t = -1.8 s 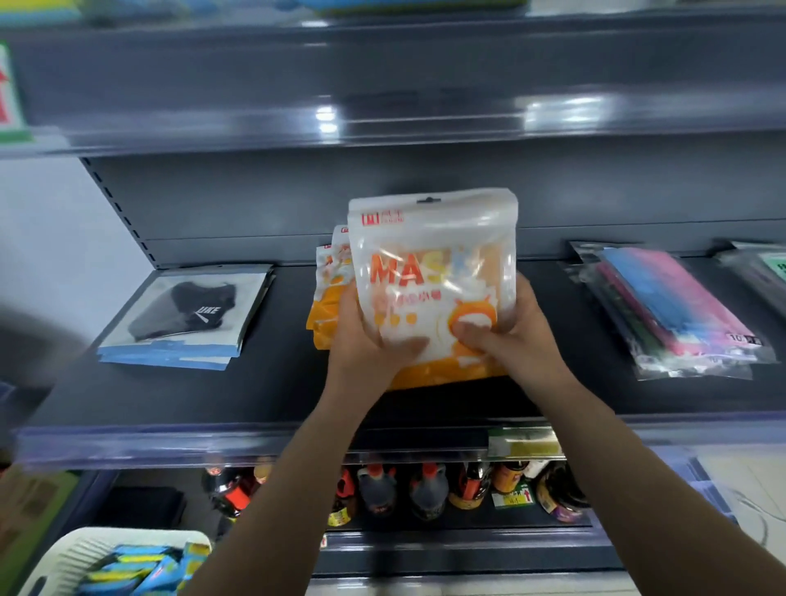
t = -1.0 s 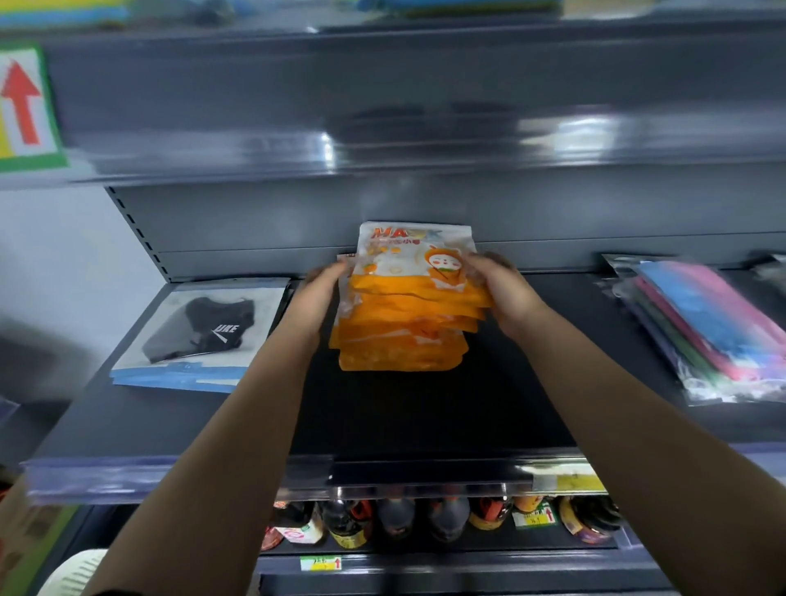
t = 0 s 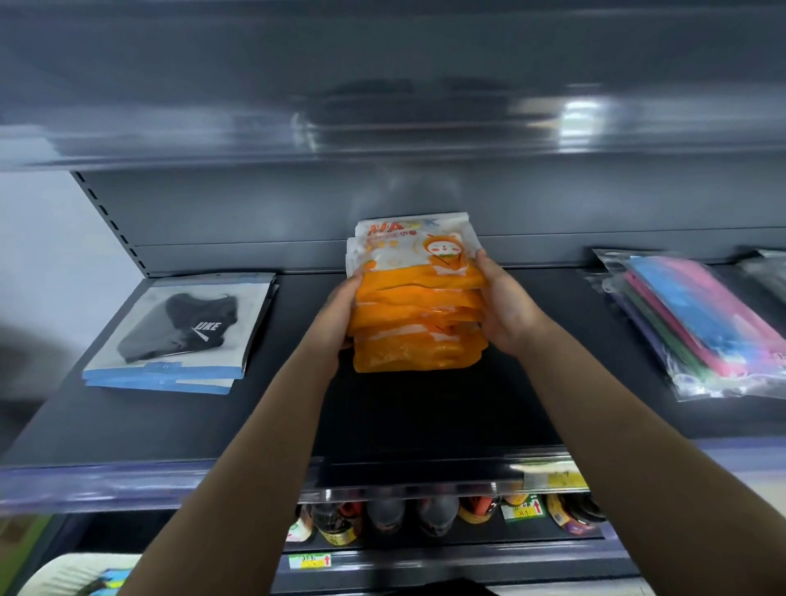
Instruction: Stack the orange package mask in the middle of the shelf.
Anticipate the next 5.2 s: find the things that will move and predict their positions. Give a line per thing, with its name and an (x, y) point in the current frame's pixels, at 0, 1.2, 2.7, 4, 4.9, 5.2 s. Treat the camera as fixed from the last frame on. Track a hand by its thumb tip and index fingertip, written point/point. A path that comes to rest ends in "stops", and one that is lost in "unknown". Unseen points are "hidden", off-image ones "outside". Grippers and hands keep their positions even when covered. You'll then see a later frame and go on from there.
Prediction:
bunch of orange and white mask packs: (415, 261) (412, 266) (433, 267) (425, 247) stops
bunch of orange and white mask packs: (416, 338) (417, 343) (429, 357) (425, 339) (441, 321) (437, 322)
left hand: (363, 261)/(360, 281) (337, 261)/(361, 280) (430, 324)/(437, 253) (418, 276)/(438, 218) (404, 300)/(421, 228) (399, 292)/(424, 224)
right hand: (475, 248)/(439, 262) (489, 243)/(471, 267) (475, 388)/(473, 354) (445, 396)/(418, 362) (407, 362)/(407, 334) (399, 369)/(403, 322)

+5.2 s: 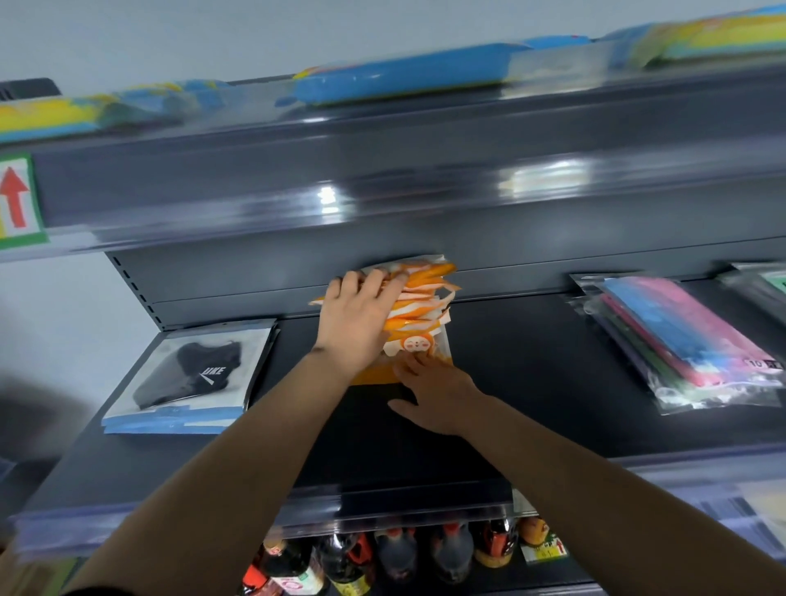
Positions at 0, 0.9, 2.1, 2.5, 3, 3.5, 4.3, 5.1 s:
bunch of orange and white mask packs: (403, 283) (410, 304) (413, 324) (421, 342) (414, 358) (432, 374) (455, 377) (537, 376)
bunch of orange and white mask packs: (408, 350) (411, 390) stops
left hand: (384, 327)/(400, 265) (359, 289)/(341, 284) (384, 357)/(372, 310) (401, 353)/(378, 321) (404, 400)/(346, 312) (417, 411)/(341, 307) (436, 421)/(396, 341) (521, 426)/(469, 340)
right hand: (389, 400)/(392, 356) (449, 288)/(461, 287) (429, 335)/(430, 312) (427, 355)/(432, 319) (446, 400)/(461, 283) (460, 412)/(489, 282) (485, 431)/(495, 336) (567, 444)/(549, 348)

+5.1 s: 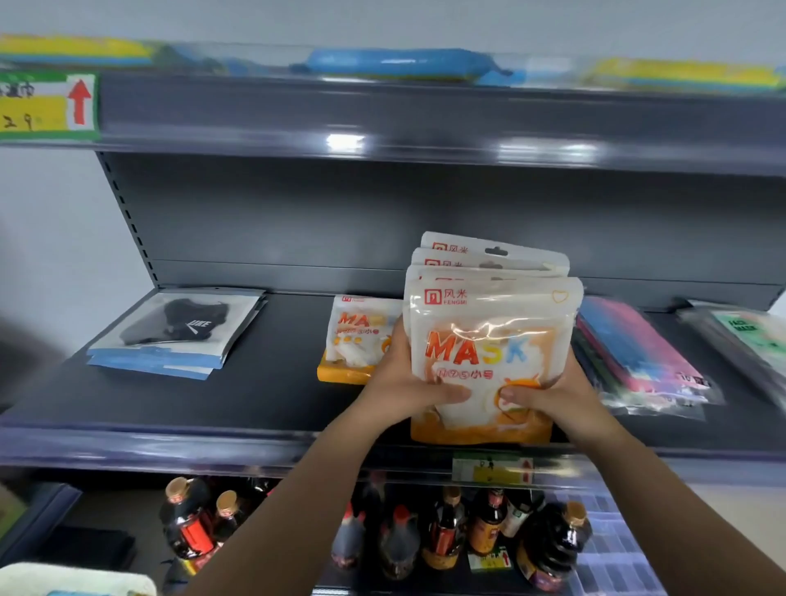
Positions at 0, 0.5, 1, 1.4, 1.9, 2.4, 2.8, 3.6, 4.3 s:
bunch of orange and white mask packs: (488, 356) (510, 349) (516, 314) (492, 309) (473, 308) (471, 305) (463, 307) (477, 311) (477, 311)
bunch of orange and white mask packs: (362, 339) (362, 339) (362, 339) (362, 339) (362, 339) (362, 339) (374, 321) (358, 322) (314, 304)
left hand: (467, 396)/(434, 319) (484, 398)/(450, 314) (500, 317)/(482, 296) (481, 286)/(456, 302) (456, 280)/(450, 295) (415, 268)/(400, 268) (352, 327)/(323, 312) (327, 325)/(319, 326) (295, 328)/(286, 303)
right hand: (501, 409)/(504, 335) (523, 403)/(515, 343) (520, 341)/(520, 306) (501, 308)/(495, 309) (512, 273)/(495, 295) (476, 306)/(520, 250) (457, 341)/(449, 278) (453, 329)/(465, 278) (350, 332)/(368, 295)

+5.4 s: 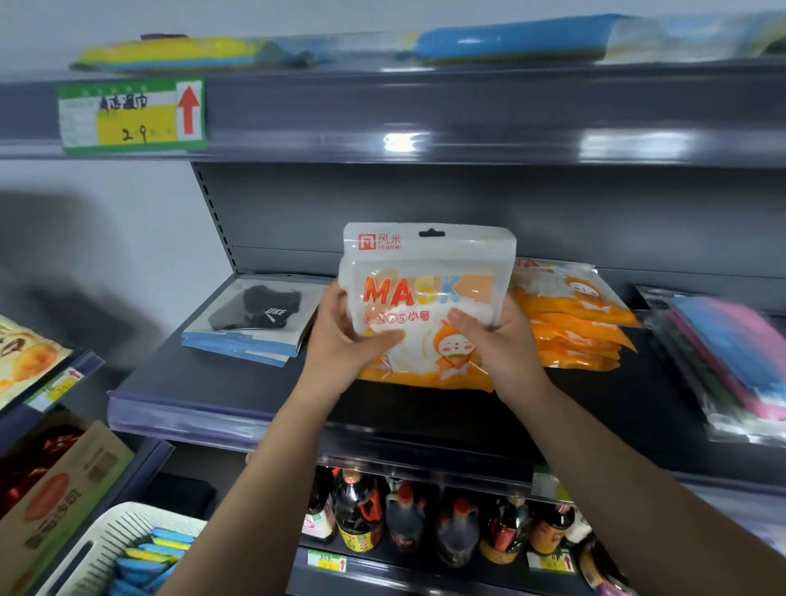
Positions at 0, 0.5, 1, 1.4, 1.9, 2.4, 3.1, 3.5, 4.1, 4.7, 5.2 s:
bunch of orange and white mask packs: (567, 313) (567, 313) (567, 313) (567, 313) (567, 313) (567, 313) (580, 329) (516, 330) (500, 331) stops
bunch of orange and white mask packs: (425, 307) (418, 328) (425, 317) (462, 284) (590, 243) (581, 271) (576, 268) (516, 267) (504, 269) stops
left hand: (398, 333)/(366, 279) (399, 355)/(370, 305) (404, 363)/(372, 309) (423, 325)/(396, 271) (540, 258)/(508, 241) (543, 267)/(520, 265) (537, 263)/(538, 283) (481, 263)/(485, 280) (469, 251)/(478, 267) (453, 249)/(469, 268) (451, 271)/(468, 284)
right hand: (449, 310)/(459, 285) (433, 356)/(464, 299) (441, 353)/(473, 301) (471, 322)/(493, 269) (606, 244)/(621, 229) (598, 271)/(593, 269) (616, 251)/(584, 282) (549, 251)/(528, 281) (568, 247)/(529, 278) (572, 247)/(520, 271) (576, 281)/(517, 305)

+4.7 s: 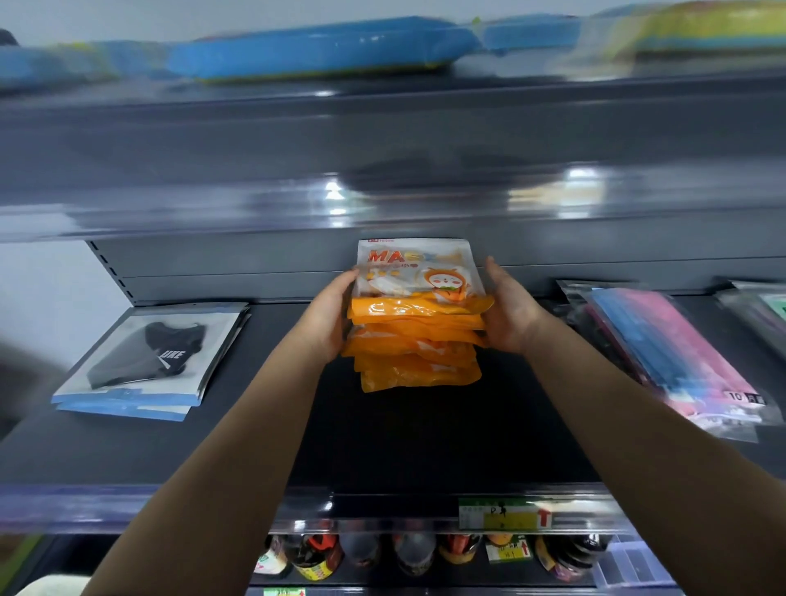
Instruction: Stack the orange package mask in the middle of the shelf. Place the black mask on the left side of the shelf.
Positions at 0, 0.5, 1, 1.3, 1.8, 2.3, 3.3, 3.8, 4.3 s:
stack of black mask packs: (150, 358) (150, 358) (150, 358) (150, 358) (150, 358) (150, 358) (154, 356) (184, 357) (211, 349)
left hand: (360, 268)/(383, 284) (357, 294)/(383, 303) (371, 246)/(398, 269) (374, 257)/(391, 275) (368, 276)/(370, 280) (348, 307)/(349, 292) (87, 382)/(73, 364) (122, 387)/(112, 358) (162, 379)/(153, 370)
right hand: (485, 254)/(438, 281) (492, 289)/(439, 318) (493, 233)/(444, 268) (500, 244)/(453, 274) (504, 255)/(447, 277) (499, 297)/(488, 292) (144, 417)/(188, 350) (184, 415)/(211, 379) (214, 402)/(244, 352)

